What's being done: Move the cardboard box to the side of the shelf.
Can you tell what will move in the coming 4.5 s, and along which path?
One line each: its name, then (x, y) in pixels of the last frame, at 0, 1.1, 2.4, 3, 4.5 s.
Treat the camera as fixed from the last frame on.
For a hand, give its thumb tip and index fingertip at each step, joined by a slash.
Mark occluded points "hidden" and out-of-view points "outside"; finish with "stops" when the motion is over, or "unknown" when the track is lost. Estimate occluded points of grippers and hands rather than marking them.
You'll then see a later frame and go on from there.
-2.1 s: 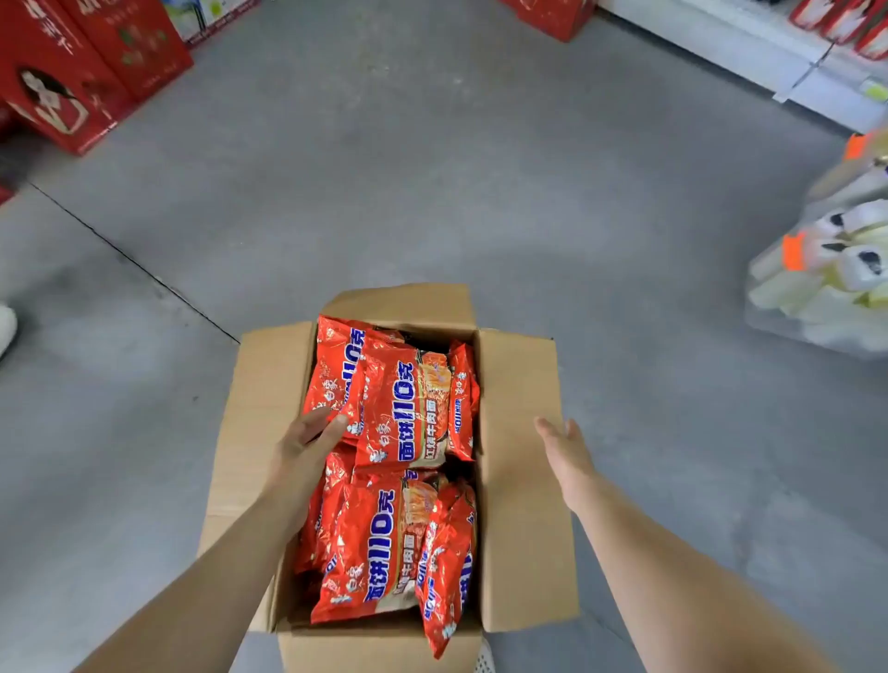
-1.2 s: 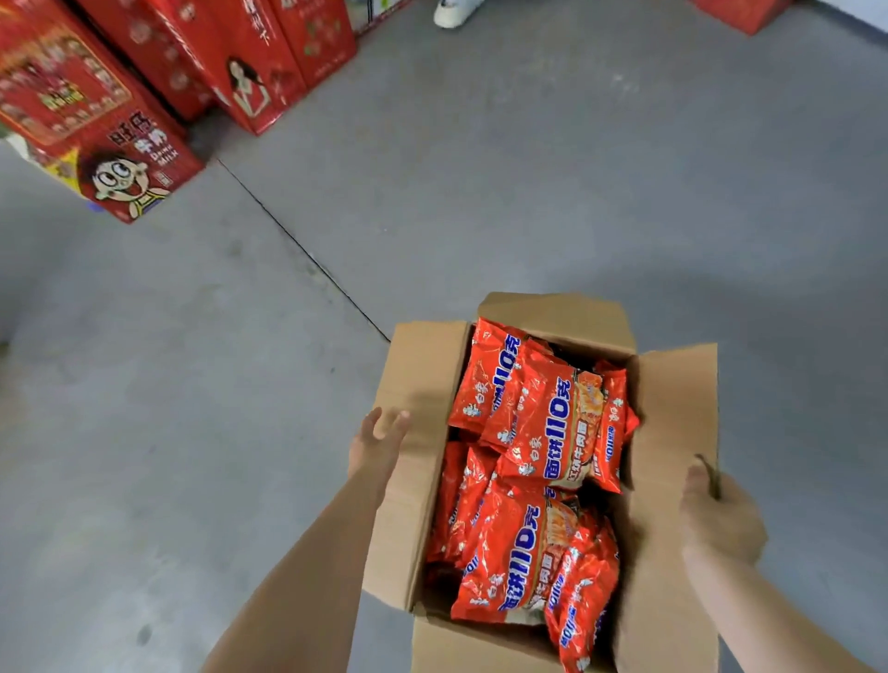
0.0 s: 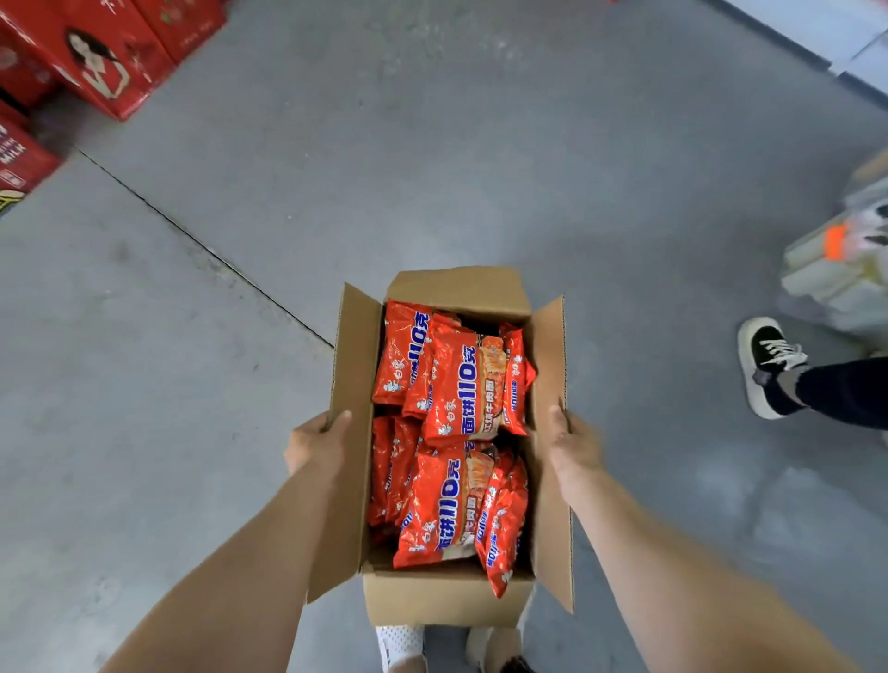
open cardboard box: (451, 441) (475, 435) outside outside outside
left hand: (345, 410)/(348, 418) (334, 402)/(338, 407) outside outside outside
right hand: (555, 403)/(550, 410) (597, 364)/(595, 399) outside outside outside

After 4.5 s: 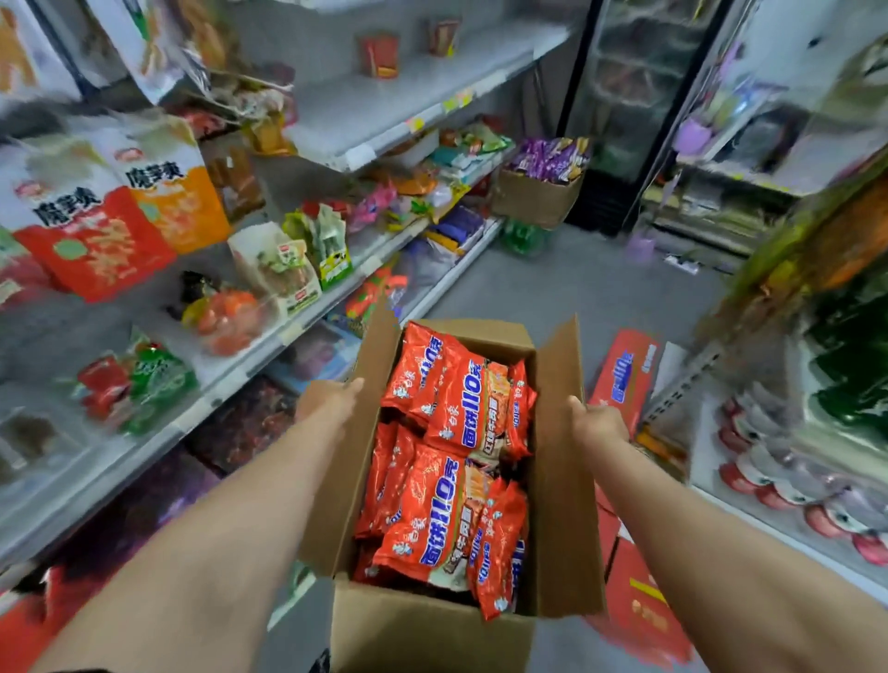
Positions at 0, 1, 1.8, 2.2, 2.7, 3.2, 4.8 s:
open cardboard box: (451, 472) (490, 303) (513, 253) (511, 248) (508, 260) (502, 272) (504, 277)
left hand: (365, 377)/(357, 402) (456, 200)/(446, 211) (498, 161)/(489, 173) (499, 167)/(491, 174) (496, 184)/(490, 191) (490, 202)/(491, 207) unknown
right hand: (574, 396)/(579, 418) (577, 232)/(574, 254) (584, 194)/(579, 209) (579, 192)/(574, 205) (564, 213)/(560, 224) (553, 230)/(550, 239) (536, 183)/(535, 190)

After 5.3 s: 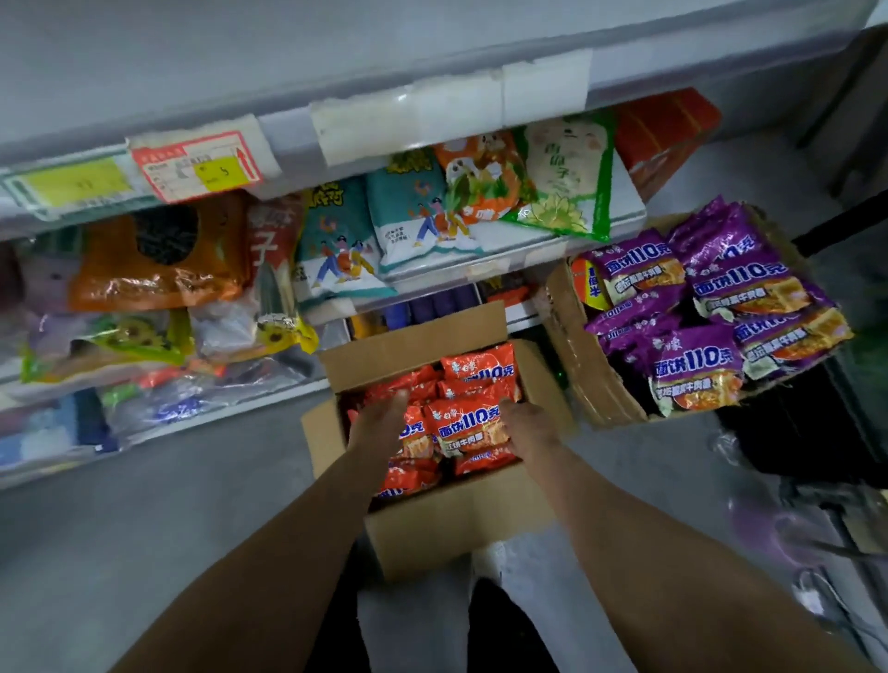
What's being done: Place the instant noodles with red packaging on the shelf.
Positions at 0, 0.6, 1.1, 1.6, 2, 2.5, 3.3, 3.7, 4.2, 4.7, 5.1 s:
red instant noodle packet: (469, 423) (469, 423) (478, 433) (485, 434) (496, 426) (495, 431) (448, 394) (394, 349) (304, 238) (99, 54) hidden
red instant noodle packet: (475, 391) (475, 391) (475, 391) (475, 391) (480, 402) (477, 400) (439, 392) (376, 382) (153, 253) hidden hidden
right hand: (498, 420)/(504, 414) (492, 413)/(499, 429) (493, 413)/(507, 411) (490, 407)/(506, 408) (503, 403)/(507, 410) (503, 405)/(506, 414) (473, 402)/(485, 397) (428, 414)/(440, 386) (316, 281)/(345, 244) unknown

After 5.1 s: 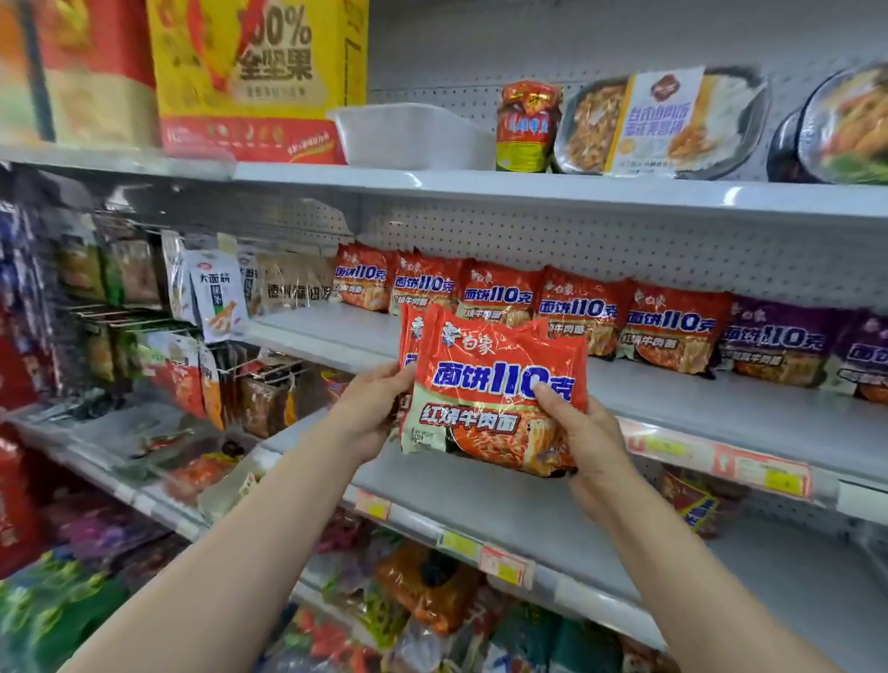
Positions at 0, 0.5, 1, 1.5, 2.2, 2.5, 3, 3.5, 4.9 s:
red instant noodle packet: (497, 393) (454, 314) (461, 291) (440, 291) (440, 289) (431, 288) (400, 282) (394, 273) (413, 288)
red instant noodle packet: (420, 358) (378, 301) (346, 271) (350, 274) (356, 278) (345, 274) stops
left hand: (420, 365)/(431, 369) (367, 289)/(363, 296) (320, 263)/(325, 267) (328, 263)/(335, 266) (336, 269)/(340, 264) (328, 269)/(330, 263) (370, 253)/(377, 265) (369, 259)/(372, 267) (381, 283)/(376, 282)
right hand: (530, 386)/(535, 379) (472, 303)/(488, 308) (464, 278)/(492, 288) (437, 274)/(472, 286) (431, 275)/(472, 286) (426, 277)/(461, 284) (395, 268)/(444, 285) (431, 285)/(429, 292) (443, 310)/(441, 308)

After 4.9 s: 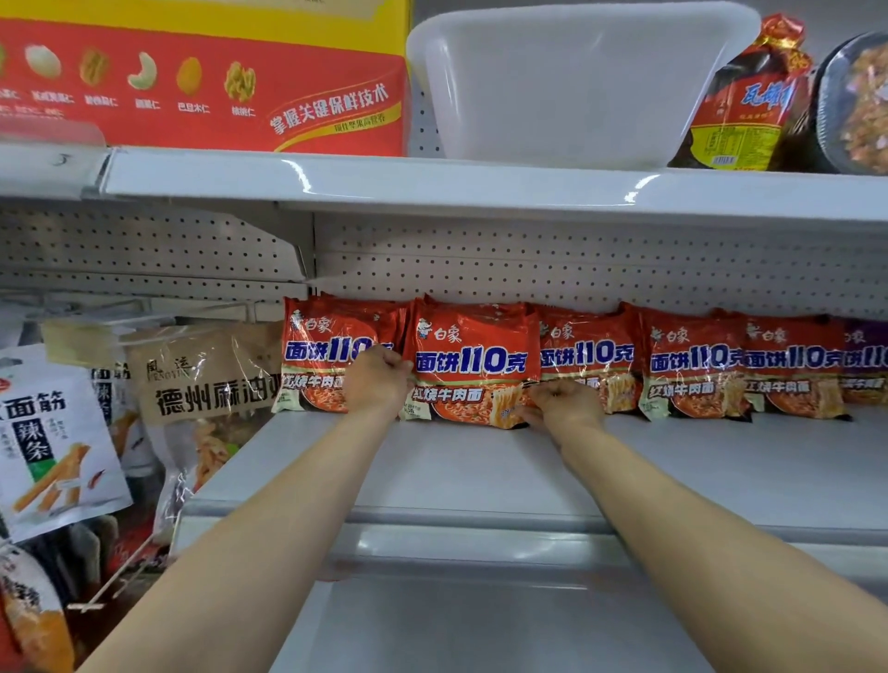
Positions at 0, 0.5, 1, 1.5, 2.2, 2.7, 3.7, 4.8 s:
left hand: (409, 364)/(404, 365) (430, 355)/(401, 354) (536, 361)/(511, 374) (796, 514)/(753, 515) outside outside outside outside
right hand: (530, 394)/(531, 393) (515, 391)/(527, 380) (589, 389)/(592, 389) (875, 503)/(880, 500) outside outside outside outside

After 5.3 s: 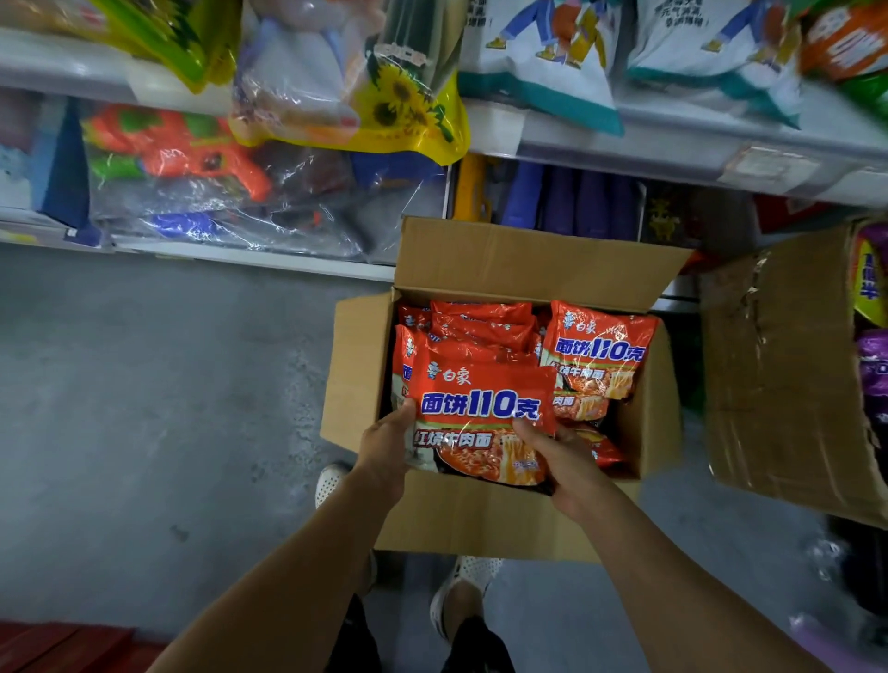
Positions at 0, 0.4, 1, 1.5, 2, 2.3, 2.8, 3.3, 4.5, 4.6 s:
red instant noodle packet: (481, 419) (549, 383) (589, 376) (611, 380) (685, 358) outside hidden hidden hidden hidden
red instant noodle packet: (423, 358) (436, 376) (461, 387) (460, 371) (374, 327) (38, 171) hidden hidden hidden hidden
left hand: (416, 401)/(427, 410) (412, 375)/(420, 385) (447, 387)/(422, 374) (442, 377)/(425, 369) (334, 355)/(328, 344) unknown
right hand: (507, 425)/(509, 416) (573, 396)/(574, 389) (605, 390)/(604, 388) (631, 396)/(631, 389) (775, 396)/(721, 375) unknown

